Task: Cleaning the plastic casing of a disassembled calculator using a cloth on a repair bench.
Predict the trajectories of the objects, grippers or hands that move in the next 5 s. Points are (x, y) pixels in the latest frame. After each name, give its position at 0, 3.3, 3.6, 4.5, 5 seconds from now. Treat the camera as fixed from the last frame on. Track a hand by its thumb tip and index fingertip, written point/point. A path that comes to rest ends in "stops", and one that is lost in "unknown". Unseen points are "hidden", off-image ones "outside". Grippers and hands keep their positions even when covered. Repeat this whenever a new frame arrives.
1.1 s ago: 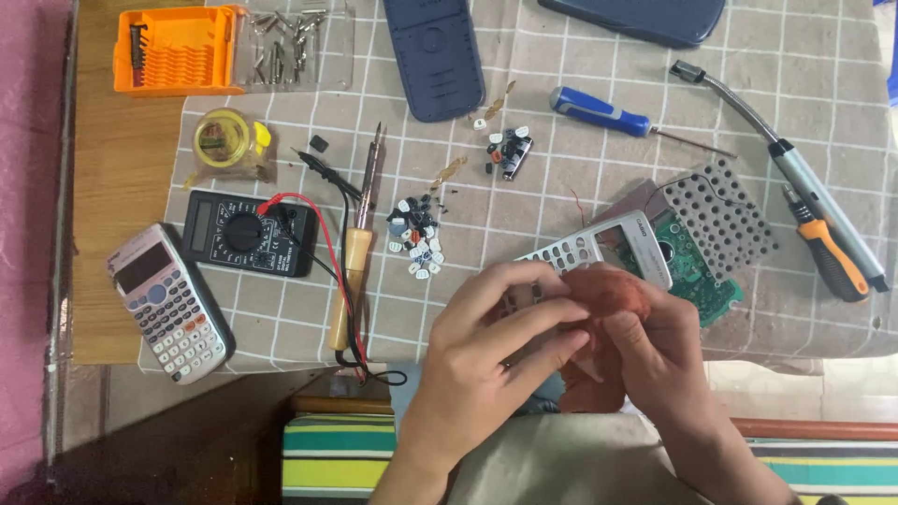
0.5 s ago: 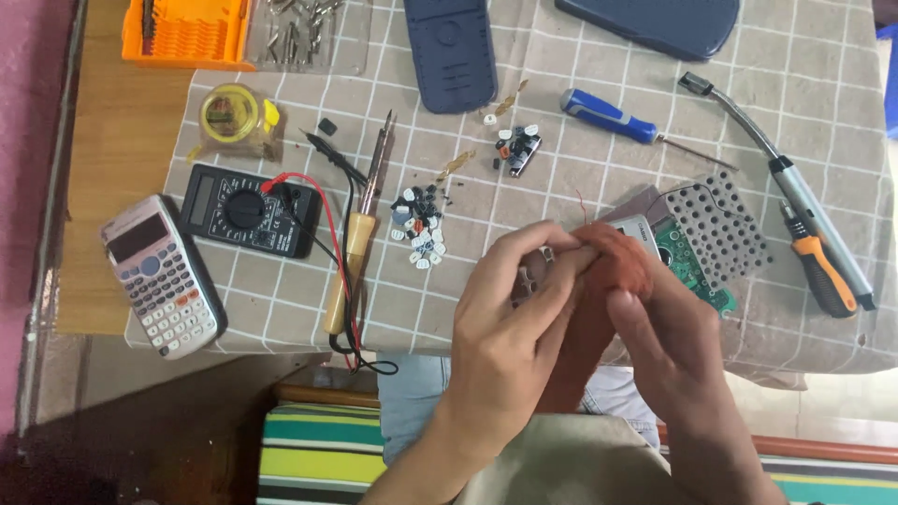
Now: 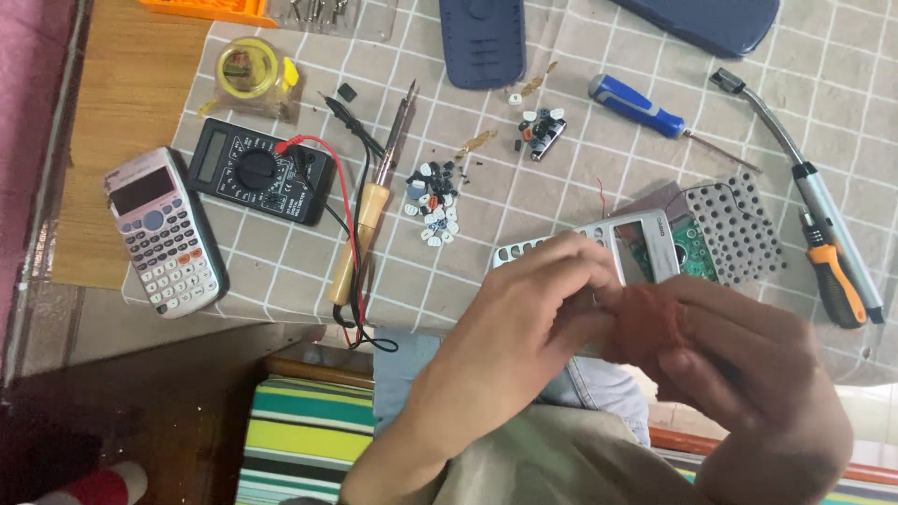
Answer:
rust-red cloth: (645, 323) (666, 271) (666, 271) (633, 305) (614, 335)
left hand: (612, 316)/(614, 301) (500, 222)/(496, 216) (561, 231)/(560, 227) (631, 304)/(634, 286) (623, 318)/(583, 259)

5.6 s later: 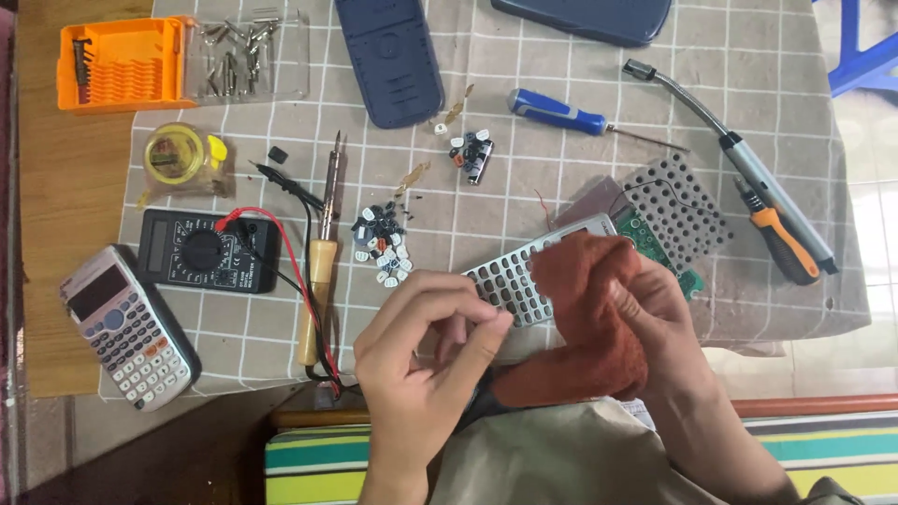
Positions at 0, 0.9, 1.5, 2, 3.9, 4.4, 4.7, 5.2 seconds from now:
rust-red cloth: (586, 320) (577, 318) (570, 308) (614, 317) (570, 303) (569, 306) (567, 315) (571, 301)
left hand: (505, 314)/(494, 322) (531, 304)/(544, 298) (483, 293)/(472, 273) (354, 240)/(370, 218) unknown
right hand: (609, 284)/(592, 288) (573, 311)/(552, 288) (604, 281)/(591, 290) (492, 402)/(580, 297) (585, 276)/(556, 296) (600, 292)/(575, 276) (581, 297)/(559, 314) (594, 286)/(573, 303)

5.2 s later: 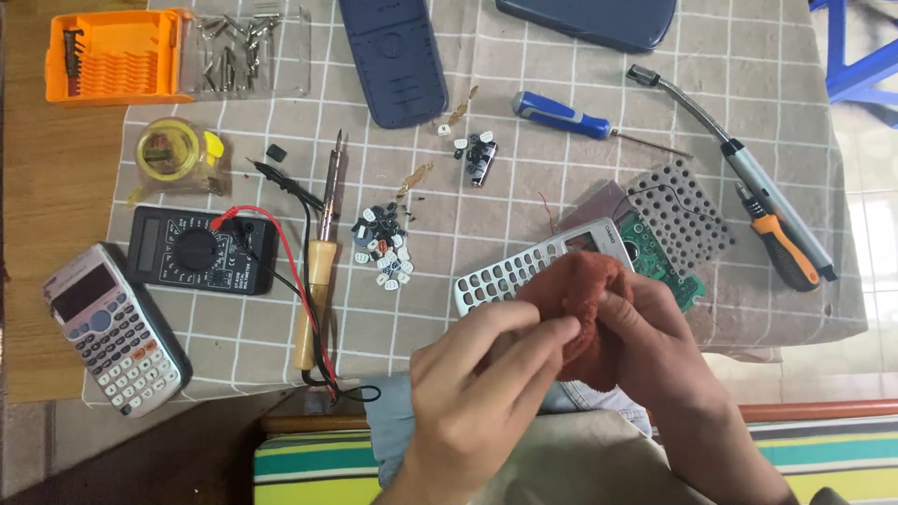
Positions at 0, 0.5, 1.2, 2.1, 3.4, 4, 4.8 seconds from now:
rust-red cloth: (575, 309) (583, 308) (578, 316) (579, 329) (577, 318) (578, 317) (586, 320)
left hand: (552, 327)/(563, 314) (537, 310)/(553, 301) (544, 305)/(550, 294) (551, 331)/(526, 327) (544, 311)/(550, 301) (350, 225)/(360, 210) (425, 144)/(429, 155)
right hand: (598, 293)/(576, 310) (576, 310)/(560, 291) (577, 296)/(562, 276) (589, 310)/(561, 293) (578, 315)/(561, 296) (595, 308)/(582, 291) (601, 318)/(583, 290)

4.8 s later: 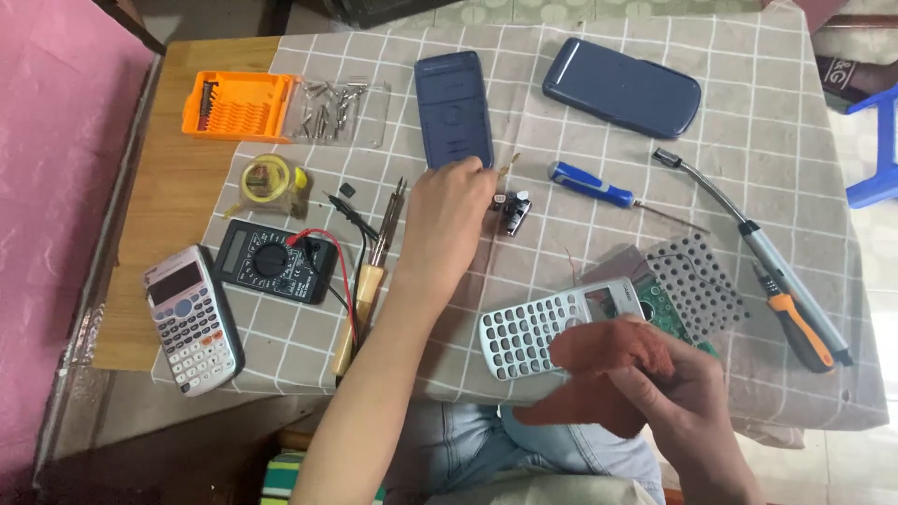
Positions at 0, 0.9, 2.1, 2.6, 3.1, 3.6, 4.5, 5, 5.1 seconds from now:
rust-red cloth: (603, 370) (568, 375) (582, 360) (585, 364) (579, 365) (580, 367) (583, 367) stops
small white calculator key: hidden (551, 331) hidden (584, 347) hidden hidden hidden hidden hidden
left hand: (475, 198)/(478, 207) (544, 332)/(549, 330) (548, 345)/(544, 338) (554, 348)/(553, 337) (553, 351)/(558, 337) (553, 354)/(558, 339) (559, 358)/(541, 361) (558, 360)/(555, 350) (553, 357)/(559, 348)
right hand: (617, 369)/(604, 343) (579, 352)/(571, 346) (587, 339)/(561, 358) (601, 350)/(571, 335) (579, 353)/(562, 348) (583, 355)/(565, 355) (576, 365)/(569, 371) (585, 365)/(578, 355) (588, 365)/(581, 353)

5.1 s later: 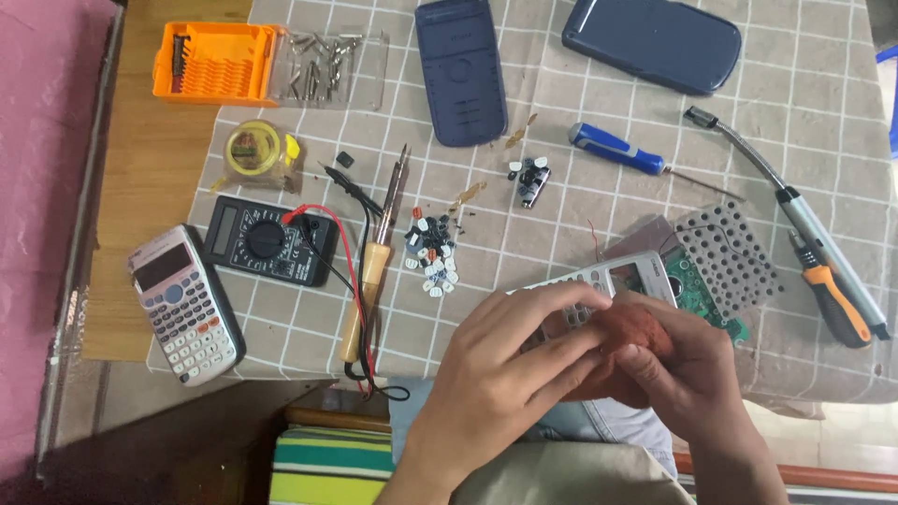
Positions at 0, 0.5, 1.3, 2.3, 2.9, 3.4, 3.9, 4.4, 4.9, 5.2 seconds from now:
rust-red cloth: (620, 351) (615, 352) (612, 360) (620, 364) (648, 370) (619, 342) (606, 332) (606, 345) (611, 340) (611, 348)
small white calculator key: (515, 166) (515, 166) (515, 166) (515, 166) (562, 233) (614, 307) (611, 315) (609, 321) hidden hidden
left hand: (596, 349)/(601, 337) (581, 340)/(587, 335) (564, 328)/(577, 338) (431, 251)/(429, 246) (498, 171)/(503, 181) (598, 308)/(596, 288) (569, 317)/(572, 288) (573, 328)/(582, 317) (586, 331)/(594, 317) (589, 339)/(592, 329)
right hand: (620, 348)/(608, 333) (607, 356)/(595, 350) (600, 358)/(640, 377) (639, 342)/(596, 353) (661, 348)/(613, 360) (655, 319)/(620, 334) (629, 311)/(614, 304) (644, 289)/(604, 308) (620, 321)/(594, 318) (612, 334)/(589, 328)

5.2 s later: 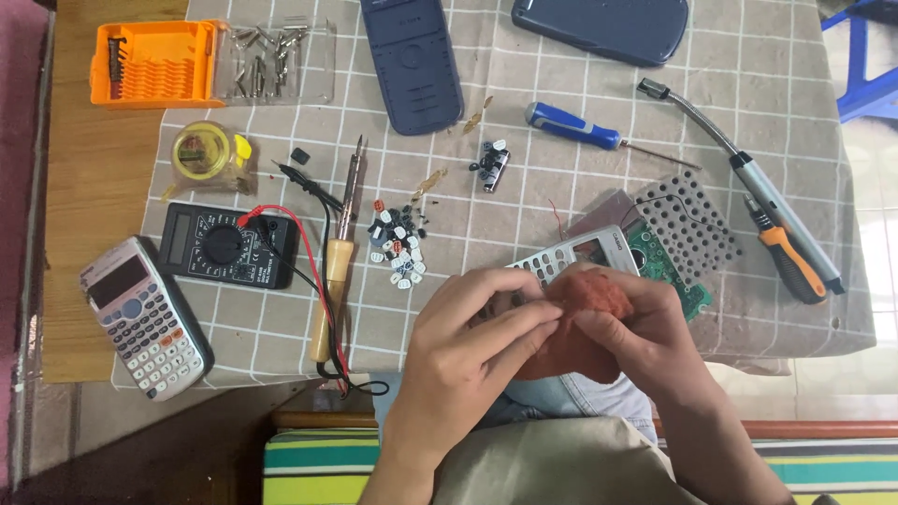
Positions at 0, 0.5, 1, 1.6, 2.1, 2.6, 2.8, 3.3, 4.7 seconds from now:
left hand: (551, 319)/(554, 309) (561, 318)/(565, 302) (556, 310)/(553, 307) (567, 323)/(558, 316) (557, 305)/(552, 303) (552, 303)/(550, 305) (544, 298)/(546, 302) (560, 312)/(555, 307) (564, 314)/(557, 303)
right hand: (578, 312)/(557, 307) (589, 310)/(562, 292) (591, 303)/(570, 305) (583, 313)/(580, 314) (578, 305)/(577, 315) (569, 304)/(568, 309) (565, 308)/(551, 284) (577, 308)/(565, 303) (580, 315)/(584, 322)

